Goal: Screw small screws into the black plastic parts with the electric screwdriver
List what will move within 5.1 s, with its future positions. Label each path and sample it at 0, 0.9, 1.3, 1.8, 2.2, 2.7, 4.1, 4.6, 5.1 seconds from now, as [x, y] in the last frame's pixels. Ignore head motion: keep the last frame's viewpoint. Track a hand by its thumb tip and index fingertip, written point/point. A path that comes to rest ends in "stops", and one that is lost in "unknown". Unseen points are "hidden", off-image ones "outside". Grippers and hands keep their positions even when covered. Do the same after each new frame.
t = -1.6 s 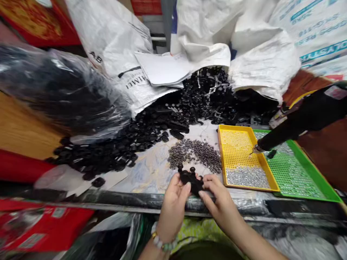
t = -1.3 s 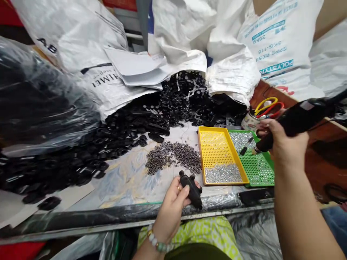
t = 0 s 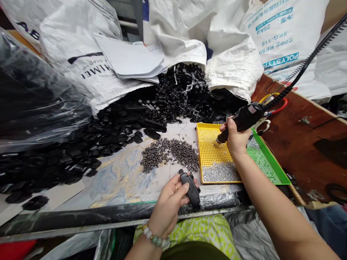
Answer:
black electric screwdriver: [242, 121] [254, 153] [248, 155] [244, 185] [267, 120] [243, 120] [241, 163] [235, 181] [256, 115]
black plastic assembly: [190, 189] [190, 192] [188, 195] [189, 197] [182, 192] [178, 186] stops
left hand: [190, 182]/[192, 177] [190, 183]/[191, 181] [191, 183]/[190, 183] [194, 183]/[190, 187] [183, 180]/[183, 175] [185, 185]/[178, 169] [185, 187]/[183, 169] [188, 187]/[185, 172] [186, 187]/[184, 169]
right hand: [229, 119]/[227, 121] [224, 164]/[215, 149] [215, 169]/[207, 153] [195, 188]/[198, 175] [249, 119]/[248, 113] [233, 117]/[232, 117] [213, 172]/[209, 156] [198, 197]/[199, 169] [241, 112]/[240, 108]

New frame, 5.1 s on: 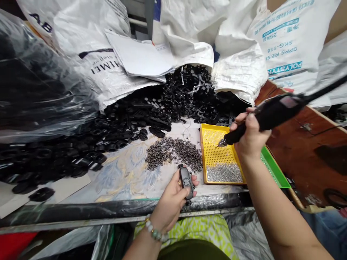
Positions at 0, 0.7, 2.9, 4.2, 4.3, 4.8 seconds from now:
black electric screwdriver: [264, 119] [248, 120] [261, 126] stops
black plastic assembly: [186, 183] [188, 184] [118, 171] [175, 183] [174, 183] [178, 178]
left hand: [192, 185]/[189, 168] [194, 188]/[189, 168] [127, 173]/[119, 156] [178, 203]/[167, 169] [178, 202]/[166, 169] [181, 194]/[174, 168]
right hand: [251, 115]/[250, 111] [242, 115]/[242, 113] [201, 179]/[198, 165] [182, 191]/[182, 179] [181, 191]/[182, 180] [179, 182]/[185, 189]

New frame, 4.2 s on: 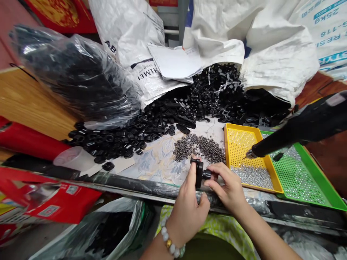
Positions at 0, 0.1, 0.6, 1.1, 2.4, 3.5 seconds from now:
black electric screwdriver: [306, 125] [306, 125] [306, 125] outside outside [301, 165]
black plastic assembly: [200, 174] [199, 174] [203, 171] [211, 180] stops
left hand: [202, 193]/[193, 161] [202, 192]/[192, 161] [205, 186]/[199, 161] [218, 184]/[210, 167] [222, 184]/[211, 167] [221, 186]/[218, 168]
right hand: [206, 183]/[207, 172] [206, 183]/[207, 172] [203, 174]/[209, 182] outside outside [267, 174]/[255, 151]

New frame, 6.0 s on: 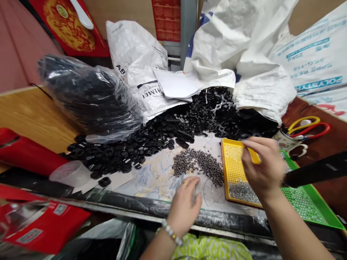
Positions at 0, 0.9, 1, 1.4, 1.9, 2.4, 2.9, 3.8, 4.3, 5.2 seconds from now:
black plastic frame with knobs: hidden [219, 137] [204, 146] [177, 193] [179, 191] [178, 198] [184, 195] [180, 193] [173, 192] [175, 189]
left hand: [194, 193]/[196, 180] [193, 187]/[194, 172] [193, 185]/[182, 164] [179, 186]/[178, 178] [184, 193]/[186, 187] [175, 193]/[180, 189] [185, 198]/[187, 190] [178, 193]/[180, 185] [173, 193]/[175, 187] [173, 191]/[175, 183]
right hand: [234, 146]/[232, 140] [217, 134]/[220, 141] [210, 149]/[211, 154] [190, 204]/[189, 209] [190, 208]/[182, 206] [200, 175]/[199, 176] [192, 187]/[189, 191] [199, 173]/[197, 174] [190, 176]/[191, 179] [187, 191]/[185, 195]

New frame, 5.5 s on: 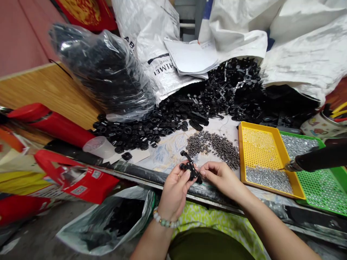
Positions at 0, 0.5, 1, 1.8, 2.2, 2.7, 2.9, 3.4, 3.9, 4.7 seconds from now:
black plastic frame with knobs: [191, 168] [191, 167] [192, 169] [205, 176] [218, 170] [218, 170] [218, 170] [221, 167] [219, 172] [216, 172]
oblong black plastic cover: hidden hidden hidden hidden hidden hidden [183, 165] [186, 162] [200, 169] [203, 170]
left hand: [190, 170]/[190, 163] [192, 170]/[190, 165] [194, 171]/[192, 167] [201, 172]/[199, 162] [185, 156]/[183, 150] [174, 131]/[177, 129] [177, 162]/[182, 161] [190, 166]/[186, 155] [197, 166]/[196, 157] [205, 174]/[202, 158]
right hand: [201, 172]/[202, 177] [203, 174]/[200, 177] [206, 180]/[200, 178] [206, 175]/[207, 179] [215, 169]/[210, 165] [216, 168]/[214, 166] [218, 167]/[214, 163] [220, 168]/[222, 156] [218, 175]/[220, 161] [210, 177]/[213, 167]

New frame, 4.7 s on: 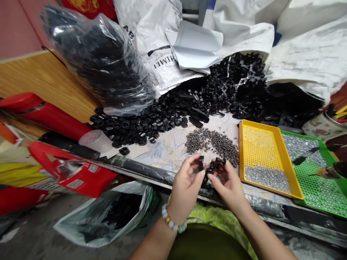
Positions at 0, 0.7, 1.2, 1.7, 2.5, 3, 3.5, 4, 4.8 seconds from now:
black plastic frame with knobs: [215, 170] [213, 168] [213, 169] [210, 167] [206, 167] [205, 169] [198, 170] [199, 169] [206, 177]
oblong black plastic cover: [201, 168] [205, 171] [205, 170] [203, 168] [201, 168] [199, 167] [194, 166] [196, 167] hidden
left hand: [204, 171]/[201, 156] [207, 178]/[207, 163] [207, 177]/[207, 163] [205, 172]/[203, 158] [207, 178]/[202, 154] [205, 175]/[201, 155] [201, 167]/[200, 158] [203, 164]/[199, 159] [206, 174]/[207, 158]
right hand: [209, 175]/[211, 165] [209, 170]/[213, 163] [208, 169]/[213, 163] [206, 170]/[210, 164] [206, 165]/[210, 165] [207, 168]/[207, 168] [209, 166]/[204, 160] [259, 116]/[258, 115] [221, 166]/[214, 157]

